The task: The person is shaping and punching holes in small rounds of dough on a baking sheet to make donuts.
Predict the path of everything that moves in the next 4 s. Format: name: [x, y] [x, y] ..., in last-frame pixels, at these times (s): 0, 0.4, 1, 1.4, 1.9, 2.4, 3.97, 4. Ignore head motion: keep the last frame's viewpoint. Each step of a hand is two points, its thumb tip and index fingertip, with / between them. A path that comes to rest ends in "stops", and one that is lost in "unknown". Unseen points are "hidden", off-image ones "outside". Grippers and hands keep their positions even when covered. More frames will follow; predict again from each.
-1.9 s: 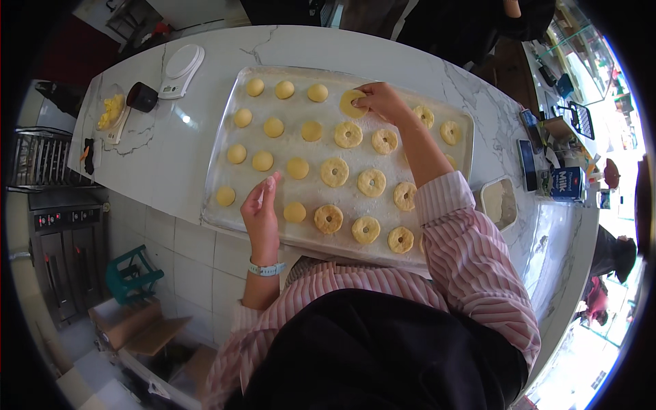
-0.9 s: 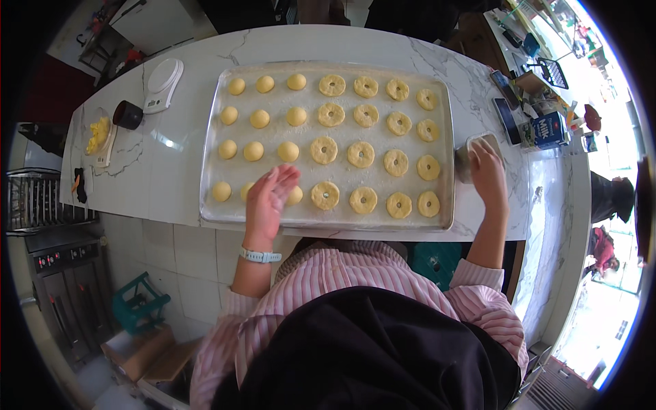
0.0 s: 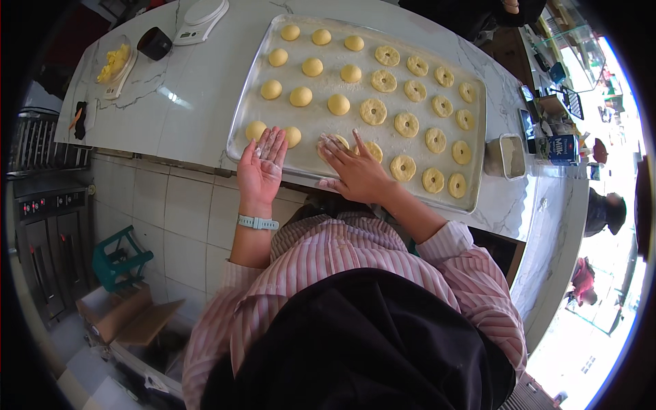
yellow dough round: [331, 147] [331, 147] [332, 150] [333, 144] [338, 109] [343, 108] [358, 124] [356, 124]
left hand: [251, 138]/[268, 128] [244, 144]/[259, 133] [265, 144]/[282, 139] [315, 146]/[323, 153] [335, 118]/[337, 115] [341, 114]/[335, 102] [345, 112]/[345, 106] [344, 112]/[344, 106]
right hand: [323, 183]/[324, 145] [355, 150]/[341, 142] [342, 160]/[336, 153] [338, 158]/[340, 141] [344, 140]/[344, 119] [356, 113]/[354, 96] [362, 112]/[353, 99] [359, 116]/[350, 102]

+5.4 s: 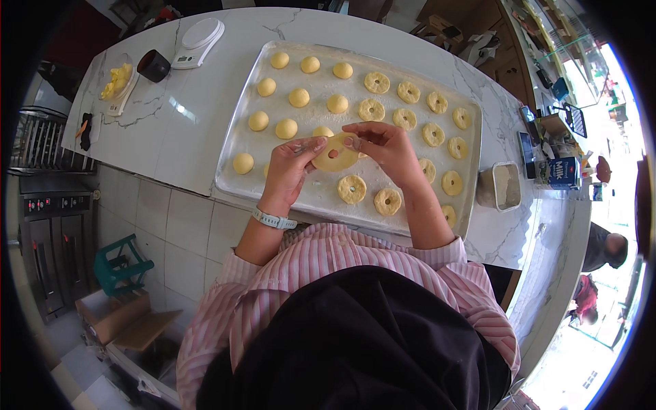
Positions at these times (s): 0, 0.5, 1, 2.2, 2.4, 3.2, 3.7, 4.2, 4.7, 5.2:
yellow dough round: [334, 153] [341, 166] [342, 160] [345, 169] [346, 185] [337, 152] [340, 168] [335, 182] [327, 190] [318, 180]
left hand: [325, 145]/[327, 140] [334, 153]/[337, 149] [333, 148]/[337, 146] [340, 159]/[343, 152] [346, 175]/[347, 169] [328, 146]/[332, 142] [330, 154]/[334, 152] [326, 171]/[331, 171] [321, 179]/[322, 176] [277, 171]/[274, 162]
right hand: [346, 147]/[340, 133] [347, 160]/[338, 147] [348, 152]/[340, 136] [348, 163]/[335, 148] [350, 179]/[333, 169] [354, 146]/[349, 133] [348, 159]/[343, 146] [344, 176]/[340, 160] [326, 190]/[322, 176] [332, 171]/[332, 157]

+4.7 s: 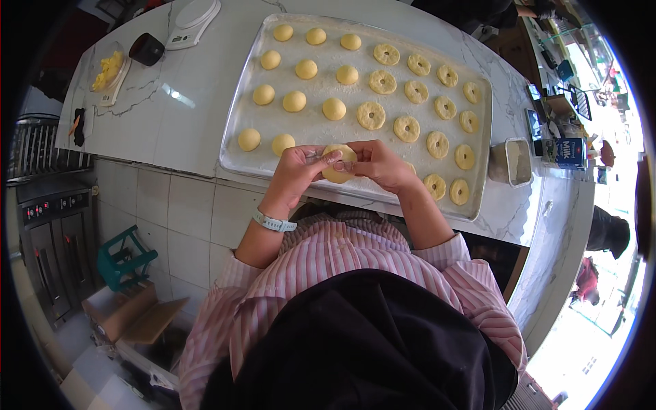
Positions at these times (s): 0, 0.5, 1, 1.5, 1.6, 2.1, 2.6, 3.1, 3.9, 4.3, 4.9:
yellow dough round: [338, 164] [327, 155] stops
left hand: [334, 152]/[334, 150] [286, 146]/[283, 137] [322, 164]/[322, 155] [310, 133]/[325, 124] [299, 118]/[341, 118] [245, 144]/[285, 125] [256, 147]/[288, 128] [259, 146]/[289, 128] [320, 119]/[332, 121] [339, 105]/[343, 103] [332, 113]/[326, 98]
right hand: [340, 164]/[334, 149] [344, 144]/[343, 130] [515, 167]/[516, 166] [459, 141]/[454, 129] [382, 156]/[374, 134] [323, 133]/[323, 101] [337, 122]/[331, 93] [353, 109]/[343, 108] [338, 123]/[342, 110] [348, 126]/[350, 103] [349, 117]/[346, 97]

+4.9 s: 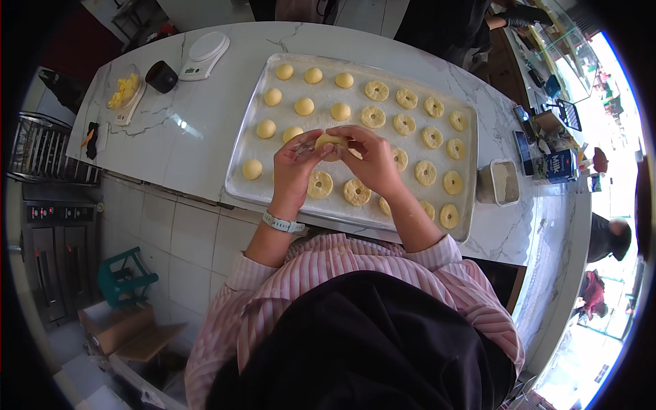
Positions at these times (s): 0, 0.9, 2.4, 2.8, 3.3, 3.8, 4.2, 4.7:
yellow dough round: [331, 146] [364, 162] [345, 169] [341, 164] [363, 161] [351, 159] [341, 164] [330, 172]
left hand: [324, 145]/[320, 132] [350, 151]/[350, 142] [335, 153]/[339, 148] [336, 149]/[339, 147] [351, 147]/[355, 145] [341, 145]/[344, 144] [331, 153]/[335, 152] [324, 156]/[329, 155]
right hand: [339, 149]/[336, 130] [367, 155]/[362, 141] [353, 157]/[347, 144] [355, 157]/[351, 144] [368, 151]/[362, 139] [362, 154]/[357, 141] [347, 155]/[339, 143] [339, 160]/[331, 148]

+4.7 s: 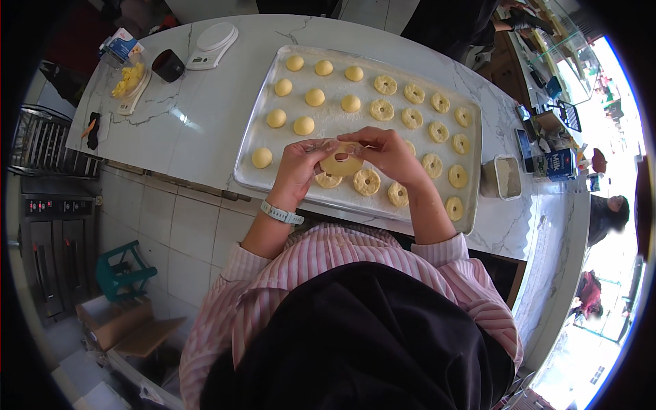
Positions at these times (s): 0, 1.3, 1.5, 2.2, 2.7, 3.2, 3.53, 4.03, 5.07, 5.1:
yellow dough round: [341, 160] [337, 134] stops
yellow dough round: [351, 104] [351, 104] [351, 104] [351, 104] [351, 104] [351, 104] [351, 104] [350, 107] [338, 123] [339, 122]
left hand: [334, 145]/[339, 144] [301, 146]/[303, 144] [300, 152]/[302, 150] [322, 168]/[321, 163] [283, 123]/[333, 124] [260, 144]/[294, 136] [268, 143]/[298, 134] [272, 144]/[298, 135] [324, 129]/[328, 127] [327, 129]/[331, 128]
right hand: [350, 149]/[341, 137] [343, 129]/[340, 118] [413, 108]/[414, 96] [504, 178]/[504, 176] [341, 128]/[347, 101] [337, 129]/[340, 102] [361, 109]/[353, 97] [360, 110]/[352, 108] [333, 150]/[334, 132] [334, 151]/[335, 133]

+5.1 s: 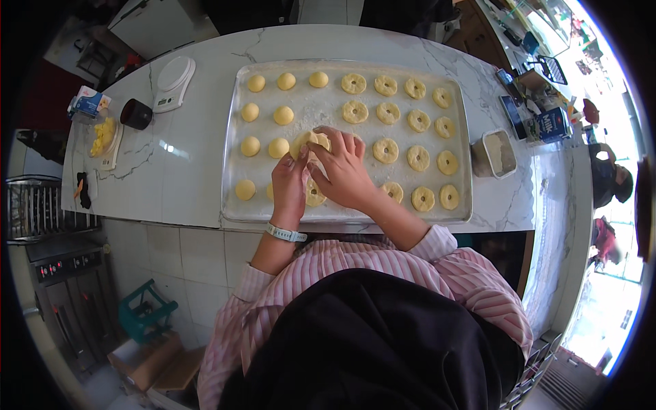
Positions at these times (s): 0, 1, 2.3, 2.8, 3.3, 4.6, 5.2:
yellow dough round: [309, 143] [333, 156] [295, 178] [315, 179] [325, 172] [326, 165] [318, 110]
left hand: [301, 148]/[306, 145] [321, 154]/[315, 139] [284, 170]/[288, 163] [301, 164]/[306, 158] [312, 163]/[316, 158] [296, 162]/[303, 156] [286, 176]/[287, 167]
right hand: [313, 170]/[309, 151] [339, 156]/[331, 135] [307, 170]/[299, 155] [321, 168]/[314, 154] [332, 161]/[325, 151] [327, 163]/[319, 157] [333, 95]/[331, 83]

